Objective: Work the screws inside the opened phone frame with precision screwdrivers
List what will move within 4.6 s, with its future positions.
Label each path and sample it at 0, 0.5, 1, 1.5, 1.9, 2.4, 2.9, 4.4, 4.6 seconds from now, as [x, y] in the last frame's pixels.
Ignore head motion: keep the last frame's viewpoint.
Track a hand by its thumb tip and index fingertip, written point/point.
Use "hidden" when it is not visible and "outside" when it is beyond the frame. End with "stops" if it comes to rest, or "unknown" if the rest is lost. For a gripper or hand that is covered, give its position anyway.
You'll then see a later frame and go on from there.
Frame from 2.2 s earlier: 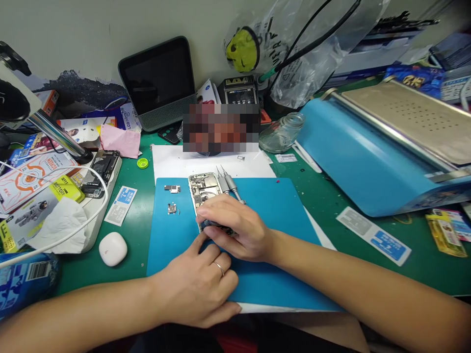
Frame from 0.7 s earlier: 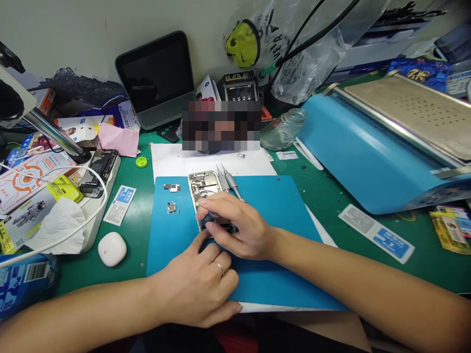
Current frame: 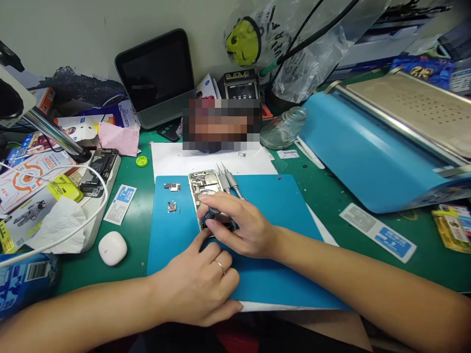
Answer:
grey precision screwdriver: [210, 213] [211, 213] [210, 210] [209, 211] [209, 211] [210, 214] [228, 209] [250, 159] [249, 159]
right hand: [211, 221]/[198, 203] [211, 221]/[199, 202] [210, 220]/[198, 201] [208, 221]/[194, 200] [206, 220]/[192, 200] [208, 223]/[196, 205] [219, 222]/[235, 192] [239, 169]/[251, 136] [239, 169]/[249, 136]

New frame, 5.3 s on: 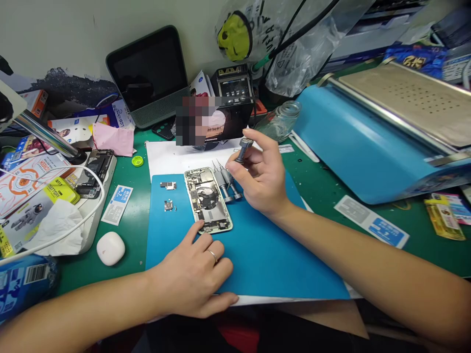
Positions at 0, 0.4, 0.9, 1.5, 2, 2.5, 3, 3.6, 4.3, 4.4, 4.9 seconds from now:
grey precision screwdriver: [241, 154] [241, 155] [269, 146] [268, 154] [266, 158] [248, 161] [249, 162] [251, 164] [270, 180] [267, 181] [268, 174]
left hand: [238, 297]/[218, 271] [240, 298]/[219, 272] [239, 298]/[219, 272] [239, 298]/[219, 272] [239, 298]/[219, 272] [240, 298]/[218, 274] [243, 300]/[221, 281] [243, 300]/[222, 282] [238, 295]/[218, 278] stops
right hand: [231, 164]/[241, 132] [230, 165]/[241, 132] [267, 142]/[260, 122] [246, 149]/[261, 174] [243, 155]/[258, 179] [235, 163]/[238, 176] unknown

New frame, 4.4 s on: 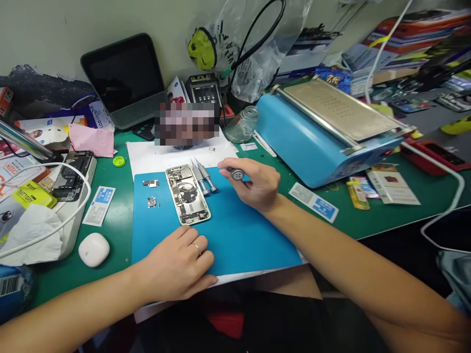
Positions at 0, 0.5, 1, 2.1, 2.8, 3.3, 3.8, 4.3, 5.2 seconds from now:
grey precision screwdriver: [233, 173] [234, 167] [215, 173] [210, 172] stops
grey precision screwdriver: [205, 175] [205, 175] [205, 175] [215, 168] [237, 156] [234, 165] [235, 170] [233, 169] [229, 177]
right hand: [223, 174]/[219, 167] [224, 168]/[219, 163] [219, 177]/[208, 179] [228, 174]/[221, 170] [228, 162]/[228, 152] [222, 169]/[221, 162] [219, 174]/[226, 175] [219, 176]/[223, 168] [218, 182]/[218, 180]

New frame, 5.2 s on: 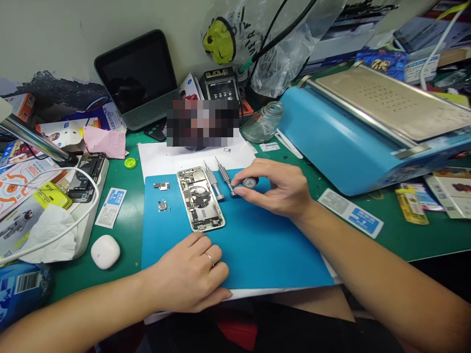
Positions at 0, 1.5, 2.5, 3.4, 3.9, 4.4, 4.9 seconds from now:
grey precision screwdriver: [247, 182] [218, 176] stops
grey precision screwdriver: [212, 179] [212, 179] [255, 161] [261, 164] [255, 161] [254, 159] [248, 165]
right hand: [234, 187]/[234, 185] [225, 196]/[225, 189] [281, 149]/[267, 148] [276, 140]/[261, 146] [245, 165]/[242, 146] [243, 166]/[249, 139] [235, 175]/[242, 148]

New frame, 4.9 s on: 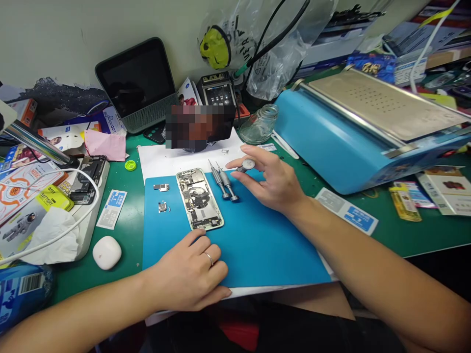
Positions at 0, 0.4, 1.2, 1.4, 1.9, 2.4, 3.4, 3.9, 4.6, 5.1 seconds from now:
grey precision screwdriver: [245, 166] [244, 172] [242, 172] [243, 171] [242, 172] [240, 174] [240, 173] [244, 168] [210, 204] [210, 204]
right hand: [233, 176]/[239, 150] [233, 177]/[238, 156] [233, 179]/[240, 154] [232, 179]/[234, 160] [232, 179]/[235, 159] [231, 180]/[234, 160] [231, 177]/[234, 155] [236, 177]/[248, 150] [211, 215]/[216, 188] [209, 217]/[214, 190]

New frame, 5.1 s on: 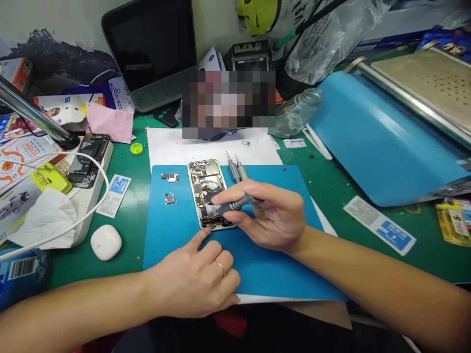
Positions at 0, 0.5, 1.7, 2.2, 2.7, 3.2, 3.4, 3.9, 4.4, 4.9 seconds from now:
grey precision screwdriver: [234, 205] [228, 215] [227, 208] [229, 207] [263, 200] [266, 213] [263, 215] [260, 214] stops
left hand: [241, 296]/[222, 278] [242, 294]/[223, 278] [241, 294]/[223, 278] [243, 295]/[223, 278] [218, 226]/[210, 220] [217, 223]/[213, 224] [217, 223]/[213, 223] [220, 224]/[217, 223] stops
right hand: [227, 217]/[249, 189] [221, 224]/[231, 202] [220, 217]/[225, 195] [221, 215]/[231, 193] [243, 209]/[293, 183] [251, 224]/[307, 198] [250, 225]/[300, 201] [244, 222]/[297, 202] [243, 219]/[296, 197] [243, 223]/[293, 201]

